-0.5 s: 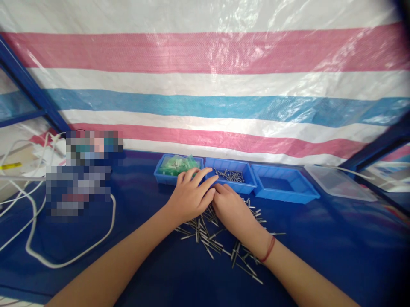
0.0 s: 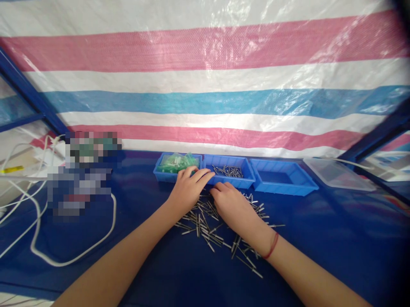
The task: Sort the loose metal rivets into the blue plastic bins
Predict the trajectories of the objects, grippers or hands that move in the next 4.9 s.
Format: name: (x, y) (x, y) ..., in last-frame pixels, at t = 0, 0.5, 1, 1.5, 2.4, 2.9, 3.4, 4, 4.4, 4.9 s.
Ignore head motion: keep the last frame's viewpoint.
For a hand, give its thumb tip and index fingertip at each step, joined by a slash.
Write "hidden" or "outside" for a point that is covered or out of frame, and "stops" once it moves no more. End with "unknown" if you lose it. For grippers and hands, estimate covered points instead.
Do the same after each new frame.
metal rivet: hidden hidden hidden hidden hidden hidden (219, 193) (209, 184) hidden hidden
left hand: (204, 184)/(214, 175) (213, 198)/(212, 197) (211, 199)/(210, 200) (211, 199)/(211, 199) (207, 198)/(213, 196) (211, 192)/(217, 185) (216, 196)/(219, 190) (209, 188)/(212, 184) (213, 193)/(218, 194) (212, 193)/(217, 192)
right hand: (218, 196)/(214, 198) (221, 198)/(214, 202) (224, 196)/(212, 199) (219, 197)/(216, 200) (245, 184)/(230, 180) (248, 185)/(254, 168) (223, 196)/(218, 192) (217, 196)/(218, 196) (214, 195)/(212, 205) (214, 196)/(211, 200)

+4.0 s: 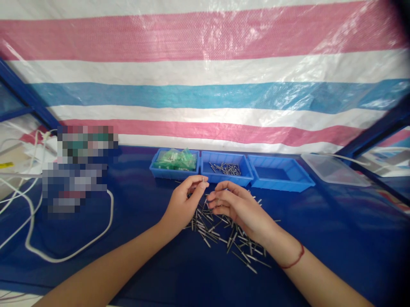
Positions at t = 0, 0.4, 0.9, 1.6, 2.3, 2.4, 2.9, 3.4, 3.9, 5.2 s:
metal rivet: (206, 181) hidden hidden (212, 187) (214, 184) (214, 184) hidden hidden hidden hidden
metal rivet: hidden hidden hidden hidden hidden hidden hidden hidden (212, 189) (237, 166)
left hand: (205, 184)/(208, 181) (209, 190)/(214, 191) (209, 190)/(213, 189) (208, 189)/(214, 186) (211, 189)/(212, 184) (212, 190)/(211, 185) (210, 198)/(213, 197) (210, 200)/(208, 202) (210, 192)/(209, 188) (208, 191)/(210, 180)
right hand: (214, 193)/(214, 193) (210, 192)/(208, 202) (210, 193)/(207, 197) (214, 192)/(216, 192) (218, 190)/(217, 185) (218, 191)/(216, 186) (239, 173)/(236, 166) (215, 202)/(212, 206) (213, 193)/(210, 197) (238, 168)/(240, 167)

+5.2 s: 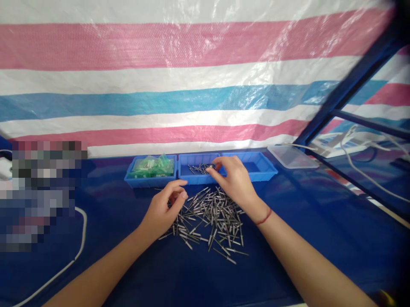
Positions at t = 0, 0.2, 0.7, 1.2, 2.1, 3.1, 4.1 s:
left hand: (185, 195)/(186, 185) (190, 202)/(195, 198) (202, 193)/(205, 193) (208, 206)/(212, 204) (216, 216)/(217, 219) (215, 201)/(216, 200) (213, 211)/(215, 215)
right hand: (210, 169)/(213, 168) (222, 162)/(221, 164) (232, 211)/(227, 216) (250, 236)/(242, 240) (241, 229)/(239, 237) (221, 206)/(218, 207) (214, 171)/(213, 163)

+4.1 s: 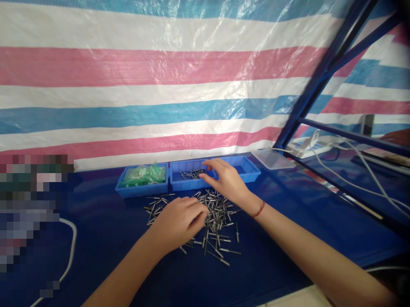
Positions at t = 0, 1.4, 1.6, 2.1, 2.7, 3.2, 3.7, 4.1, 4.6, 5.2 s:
left hand: (206, 213)/(208, 217) (200, 215)/(201, 220) (191, 192)/(192, 199) (199, 194)/(200, 198) (197, 196)/(197, 199) (200, 204)/(204, 205) (204, 224)/(201, 214) (194, 219)/(198, 216) (197, 214)/(197, 217) (199, 217)/(199, 215)
right hand: (204, 175)/(203, 168) (209, 192)/(203, 194) (204, 194)/(201, 194) (200, 192)/(200, 196) (202, 194)/(197, 193) (207, 175)/(207, 176) (211, 209)/(212, 212) (216, 214)/(215, 219) (212, 216)/(206, 218) (210, 214)/(206, 217)

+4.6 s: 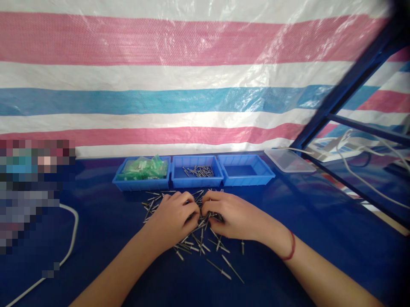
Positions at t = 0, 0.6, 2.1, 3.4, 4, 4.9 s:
left hand: (198, 215)/(197, 218) (200, 219)/(199, 216) (198, 196)/(197, 193) (189, 187)/(190, 176) (191, 192)/(196, 190) (203, 215)/(210, 215)
right hand: (214, 219)/(207, 222) (212, 217)/(207, 220) (201, 200)/(199, 205) (212, 170)/(211, 160) (239, 221)/(237, 229) (237, 225)/(234, 233)

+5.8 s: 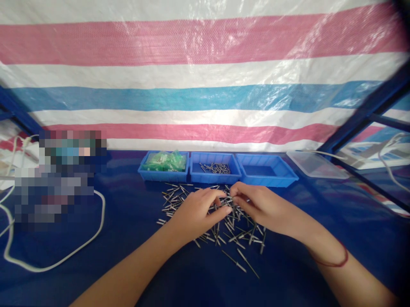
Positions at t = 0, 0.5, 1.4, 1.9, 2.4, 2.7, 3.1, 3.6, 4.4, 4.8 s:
metal rivet: (229, 197) (223, 193) (222, 188) hidden hidden hidden hidden hidden hidden hidden
left hand: (230, 210)/(229, 200) (224, 195)/(220, 196) (218, 192)/(219, 191) (164, 280)/(175, 251) (69, 158)/(75, 147) (73, 156)/(83, 154) (70, 161)/(76, 149) (69, 164)/(77, 154) (77, 155)/(82, 149) (76, 156)/(81, 147)
right hand: (235, 198)/(233, 203) (223, 196)/(222, 198) (223, 194)/(223, 192) (229, 169)/(232, 166) (228, 178)/(227, 171) (230, 180)/(229, 172) (230, 186)/(227, 177) (224, 189)/(222, 179) stops

